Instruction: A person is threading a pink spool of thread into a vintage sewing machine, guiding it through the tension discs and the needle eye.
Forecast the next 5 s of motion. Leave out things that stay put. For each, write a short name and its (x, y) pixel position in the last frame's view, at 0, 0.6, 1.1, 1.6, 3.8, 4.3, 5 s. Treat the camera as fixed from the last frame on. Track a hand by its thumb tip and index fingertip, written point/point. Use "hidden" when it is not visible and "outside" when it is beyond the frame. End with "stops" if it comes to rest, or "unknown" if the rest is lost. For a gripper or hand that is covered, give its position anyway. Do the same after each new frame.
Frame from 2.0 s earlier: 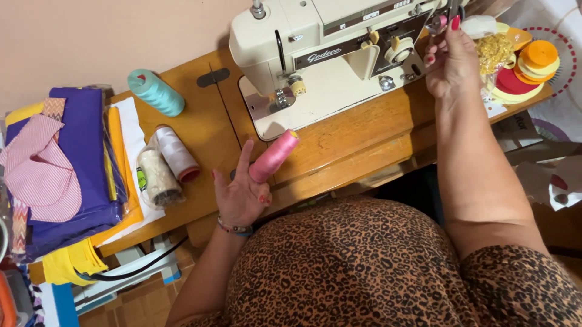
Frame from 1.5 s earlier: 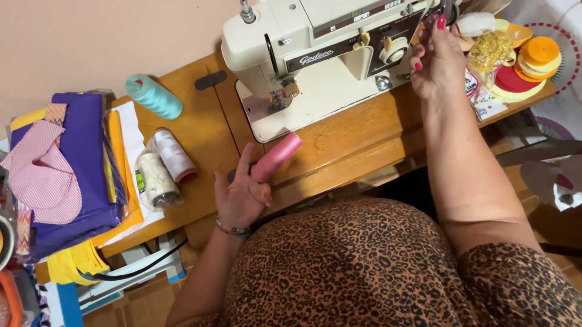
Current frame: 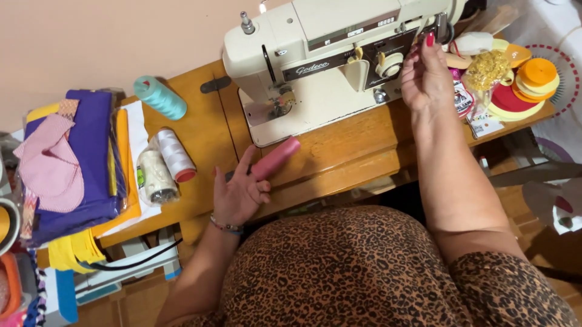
bobbin wound with pink thread: hidden (412, 63) hidden hidden hidden (464, 102) (439, 130)
left hand: (215, 168)/(254, 148) (225, 155)/(257, 141) (219, 165)/(249, 146) (222, 165)/(243, 145) (376, 189)/(393, 201) (371, 178)/(363, 195) (379, 128)/(376, 150)
right hand: (423, 40)/(426, 44) (403, 61)/(418, 62) unknown

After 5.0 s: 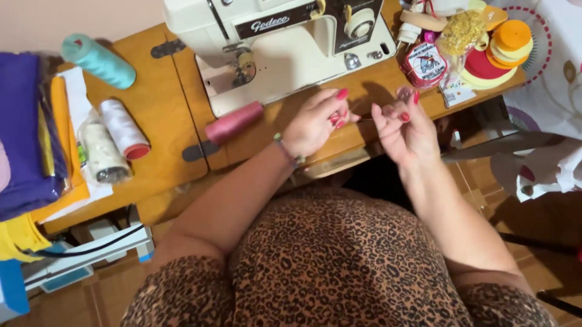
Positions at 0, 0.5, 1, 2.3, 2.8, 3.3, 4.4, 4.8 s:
bobbin wound with pink thread: (406, 94) (438, 147) (380, 167) (270, 192) (286, 197) (289, 208) hidden hidden
left hand: (344, 92)/(341, 117) (329, 93)/(335, 78) (309, 89)/(301, 72) (279, 200)/(279, 182) (284, 211)/(287, 190) (284, 220)/(284, 207) (298, 210)/(292, 204) (300, 208)/(298, 203)
right hand: (413, 96)/(402, 91) (442, 153)/(440, 149) (388, 173)/(374, 162) (309, 295)/(315, 285) (293, 198)/(287, 184) (303, 209)/(296, 200) (299, 201)/(301, 194) (302, 201)/(304, 193)

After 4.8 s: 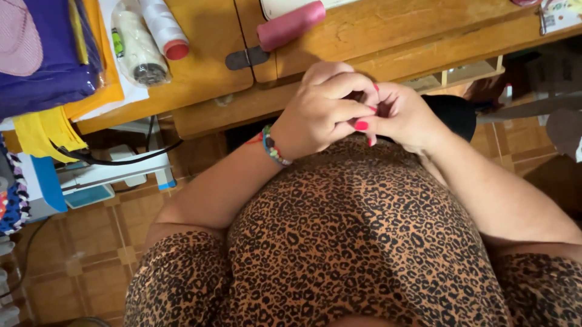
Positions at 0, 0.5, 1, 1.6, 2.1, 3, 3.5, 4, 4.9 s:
bobbin wound with pink thread: hidden (381, 99) (367, 95) (361, 100) (367, 95) stops
left hand: (377, 120)/(373, 115) (341, 106)/(352, 81) (334, 114)/(342, 93) (333, 118)/(342, 98) (332, 119)/(342, 100) (332, 119)/(338, 102) (337, 120)/(342, 103) (341, 120)/(345, 101) (387, 51)/(381, 49)
right hand: (361, 123)/(362, 117) (378, 108)/(374, 91) (366, 103)/(367, 92) (359, 103)/(357, 90) (366, 98)/(367, 89) (388, 92)/(395, 81) (386, 86)/(392, 86) (393, 91)/(396, 95) (455, 102)/(469, 89)

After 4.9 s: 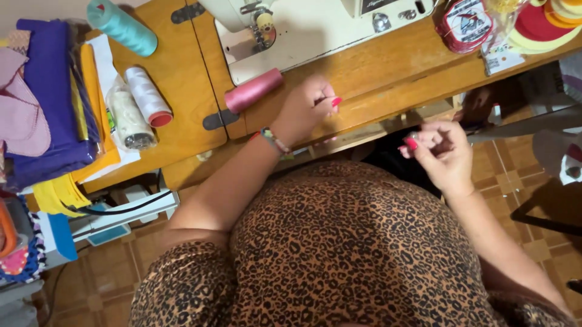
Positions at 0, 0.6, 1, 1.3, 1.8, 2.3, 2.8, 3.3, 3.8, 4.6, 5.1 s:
empty metal bobbin: (414, 137) (361, 125) (360, 129) (367, 136) (395, 147) (376, 140) (374, 133) (375, 133) (371, 132) (366, 134) (371, 134)
left hand: (338, 103)/(335, 101) (348, 117)/(354, 107) (350, 122)/(356, 112) (349, 126)/(355, 124) (331, 110)/(337, 110) (368, 141)/(398, 101) (367, 131)/(370, 129) (361, 124)/(365, 127) (361, 133)/(358, 132) (360, 135)/(356, 135) (366, 130)/(363, 128)
right hand: (411, 143)/(423, 130) (366, 137)/(362, 114) (363, 136)/(358, 128) (373, 142)/(371, 140) (384, 154)/(381, 152) (370, 154)/(373, 148) (375, 134)/(381, 127) (376, 138)/(363, 125) (370, 140)/(368, 122) (369, 137)/(367, 123) (370, 138)/(374, 121)

